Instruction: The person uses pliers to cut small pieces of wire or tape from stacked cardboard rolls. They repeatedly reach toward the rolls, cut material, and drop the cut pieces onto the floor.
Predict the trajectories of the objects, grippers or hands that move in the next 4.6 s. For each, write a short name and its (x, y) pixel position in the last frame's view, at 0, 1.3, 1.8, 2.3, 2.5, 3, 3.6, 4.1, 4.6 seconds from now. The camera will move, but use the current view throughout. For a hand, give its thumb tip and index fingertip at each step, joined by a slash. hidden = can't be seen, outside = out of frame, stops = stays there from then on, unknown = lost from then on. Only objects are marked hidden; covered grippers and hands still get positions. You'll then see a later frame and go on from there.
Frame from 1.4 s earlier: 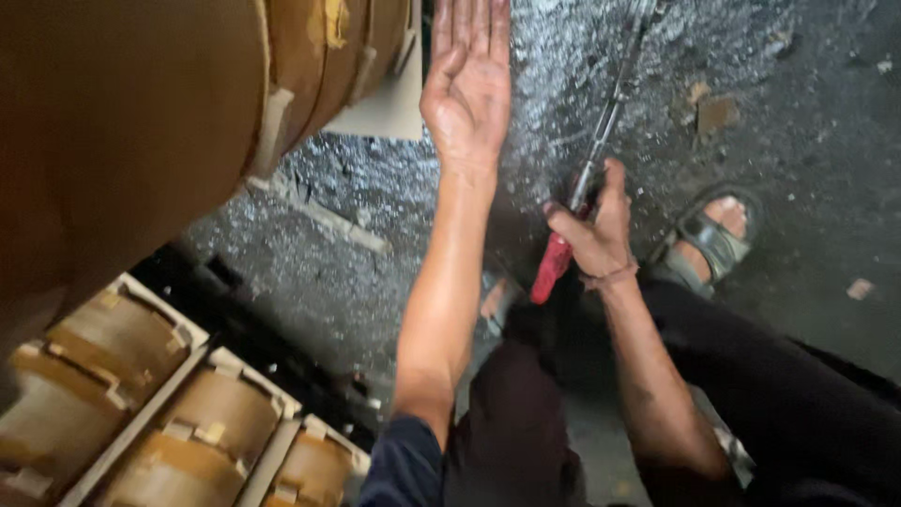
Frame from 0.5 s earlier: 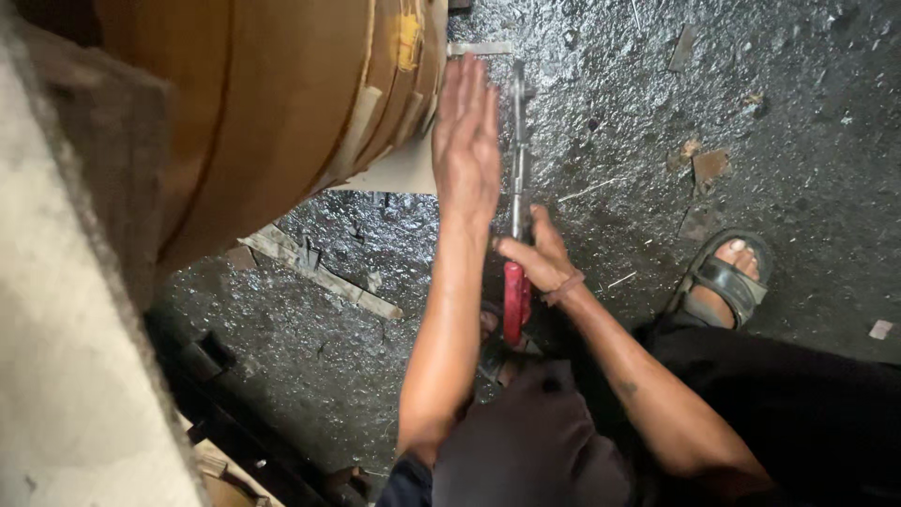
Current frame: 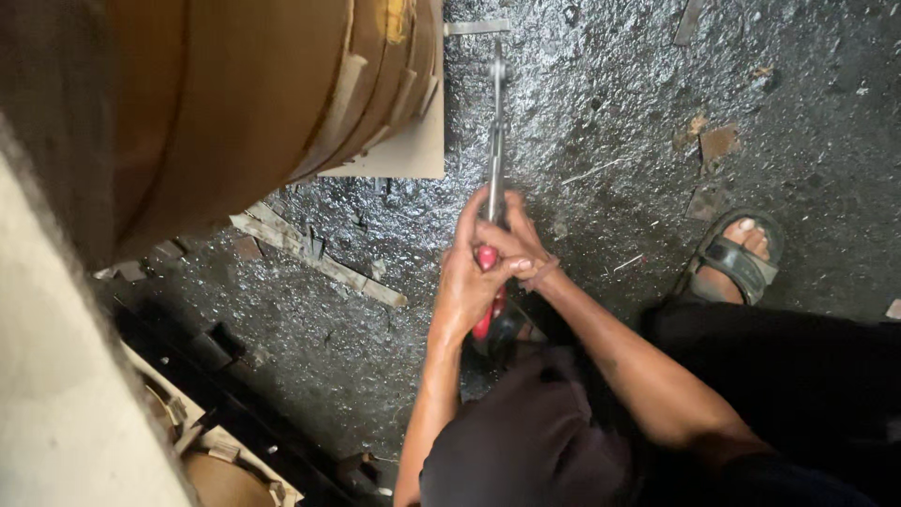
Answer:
long metal cutters with red handles: (494, 190) (489, 196) (510, 196) (496, 198) (496, 205) (512, 205) (535, 195) (534, 188) (542, 198)
left hand: (525, 264)/(480, 194) (518, 265)/(480, 201) (527, 268)/(496, 211) (498, 267)/(476, 209) (506, 273)/(483, 215) (529, 272)/(503, 211) (556, 243)/(526, 200) (508, 116)/(492, 45) (533, 116)/(518, 49)
right hand: (485, 222)/(492, 200) (519, 183)/(504, 202) (528, 186)/(514, 195) (520, 195)/(519, 205) (521, 199)/(519, 209) (528, 201)/(515, 208) (519, 205)/(528, 188) (531, 192)/(531, 192) (540, 197)/(538, 199)

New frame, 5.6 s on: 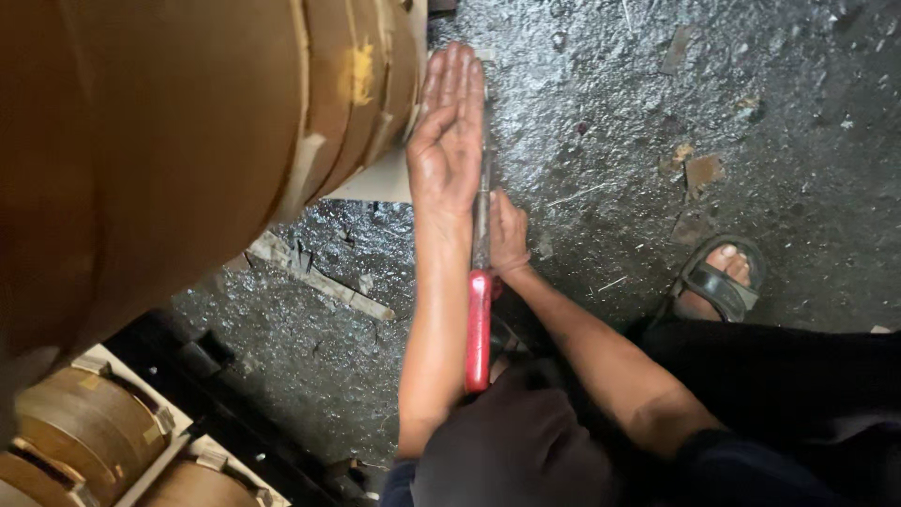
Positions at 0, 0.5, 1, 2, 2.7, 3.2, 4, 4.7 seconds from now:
long metal cutters with red handles: (483, 211) (480, 211) (489, 208) (476, 185) (493, 187) (495, 171) (484, 141) (497, 154)
left hand: (455, 107)/(440, 41) (459, 118)/(443, 48) (468, 129)/(444, 85) (470, 256)/(476, 229) (505, 273)/(482, 223) (513, 237)/(483, 202) (480, 225)/(468, 188) (505, 259)/(471, 194)
right hand: (494, 196)/(486, 207) (493, 195)/(486, 206) (499, 194)/(491, 203) (493, 180)/(484, 193) (507, 182)/(498, 191) (507, 168)/(504, 166) (519, 143)/(496, 171) (526, 144)/(500, 183)

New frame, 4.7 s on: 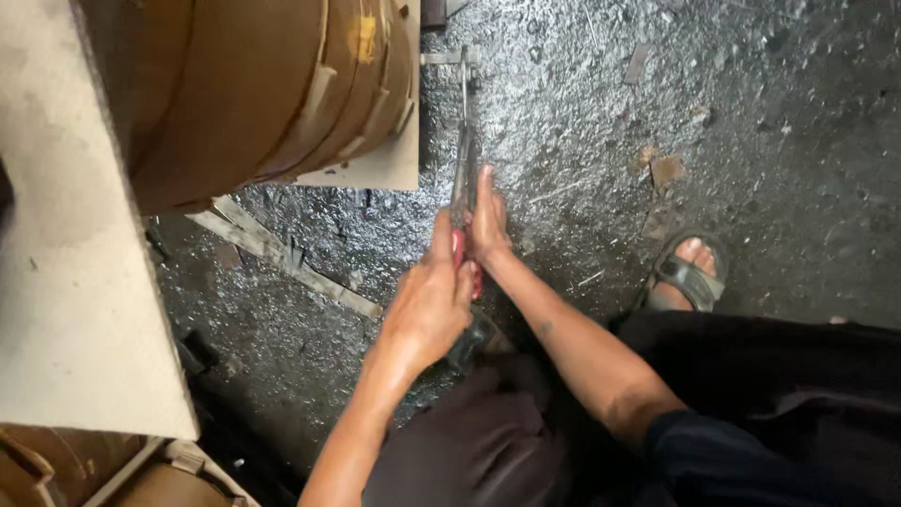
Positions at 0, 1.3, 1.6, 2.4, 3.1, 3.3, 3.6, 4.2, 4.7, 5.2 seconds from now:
long metal cutters with red handles: (465, 172) (900, 59) (809, 33) (588, 45) (703, 27) (700, 59) (654, 82) (525, 48) (490, 62) (474, 63)
left hand: (469, 263)/(438, 204) (473, 87)/(443, 30) (459, 97)/(436, 45) (562, 133)/(559, 125) outside outside outside outside outside outside
right hand: (494, 166)/(471, 203) outside outside/(883, 39) (590, 62)/(585, 99) outside/(696, 65) (738, 31)/(698, 84) (691, 64)/(652, 103) (551, 18)/(525, 64) (507, 22)/(482, 59) (489, 16)/(470, 71)

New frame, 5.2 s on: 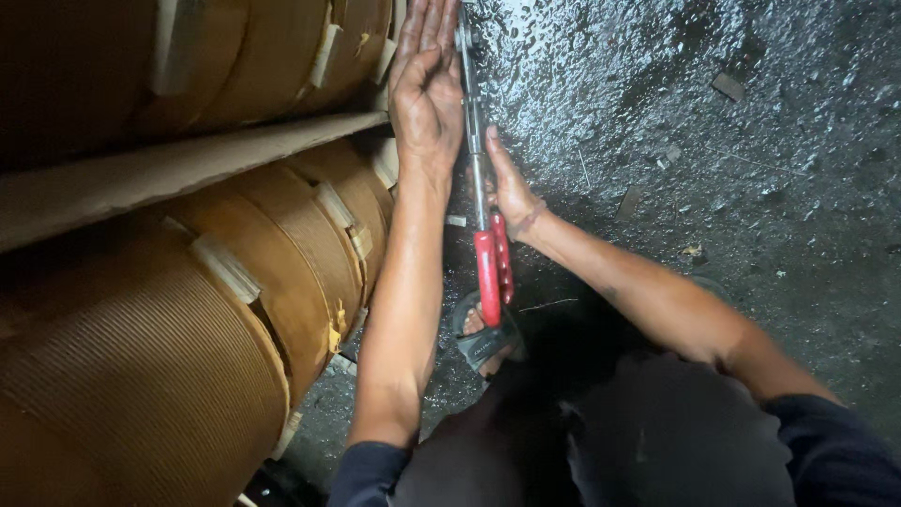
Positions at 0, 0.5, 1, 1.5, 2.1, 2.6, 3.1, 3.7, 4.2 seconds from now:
long metal cutters with red handles: (480, 169) (470, 154) (453, 147) (450, 148) (450, 147) (448, 132) (452, 131) (458, 145) (461, 133)
left hand: (434, 41)/outside (499, 290)/(483, 256) (433, 288)/(417, 250) (425, 291)/(410, 254) (417, 287)/(406, 248) (396, 245)/(369, 181) (431, 260)/(404, 211) (478, 252)/(441, 222) (468, 254)/(428, 203)
right hand: (495, 129)/(477, 173) (489, 137)/(465, 172) (485, 138)/(481, 186) (478, 139)/(477, 188) (482, 136)/(479, 176) (475, 127)/(453, 151) (477, 126)/(477, 172) (479, 112)/(479, 155) (491, 173)/(484, 180)

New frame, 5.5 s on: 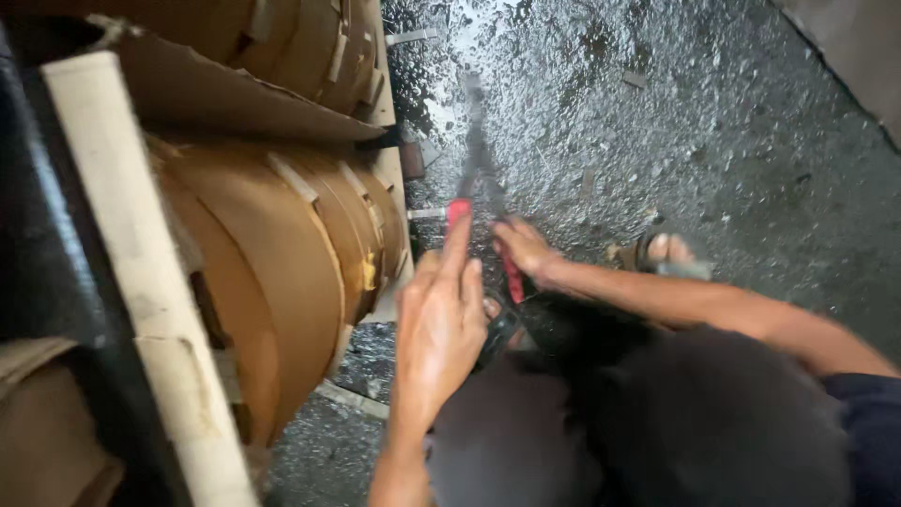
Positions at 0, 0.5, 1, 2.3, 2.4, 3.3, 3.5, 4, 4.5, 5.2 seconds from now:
long metal cutters with red handles: (479, 180) (561, 47) (534, 58) (580, 74) (578, 74) (565, 77) (566, 77) (565, 81) (564, 79) (568, 74)
left hand: (471, 260)/(461, 207) (575, 172)/(549, 97) outside outside outside outside outside outside outside outside
right hand: (489, 214)/(492, 232) (517, 90)/(539, 104) (525, 118)/(543, 118) (565, 112)/(584, 113) (564, 110)/(583, 111) (557, 117)/(562, 113) (556, 114)/(569, 113) (557, 120)/(570, 119) (556, 122)/(560, 116) (557, 112)/(570, 115)

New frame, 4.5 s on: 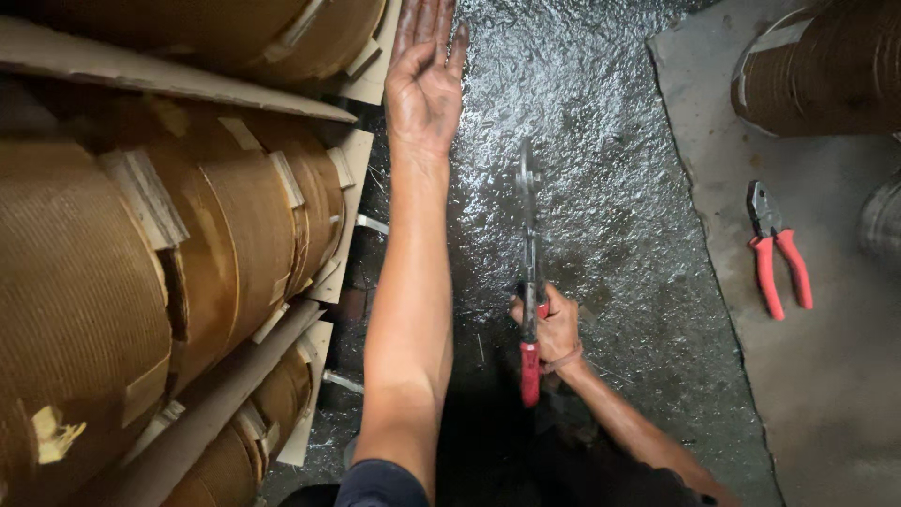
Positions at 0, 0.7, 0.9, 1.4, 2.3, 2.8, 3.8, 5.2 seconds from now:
long metal cutters with red handles: (531, 265) (535, 264) (535, 265) (534, 265) (535, 264) (545, 254) (768, 342) (764, 367)
left hand: (429, 26)/outside (430, 20)/outside (428, 18)/outside (427, 17)/outside (425, 3)/outside outside (446, 40)/(449, 16) (647, 197)/(656, 171)
right hand: (509, 301)/(515, 295) (513, 294)/(524, 300) (513, 294)/(522, 299) (513, 294)/(523, 298) (512, 294)/(524, 296) (556, 292)/(562, 279) (773, 376)/(815, 376) (738, 279)/(802, 255)

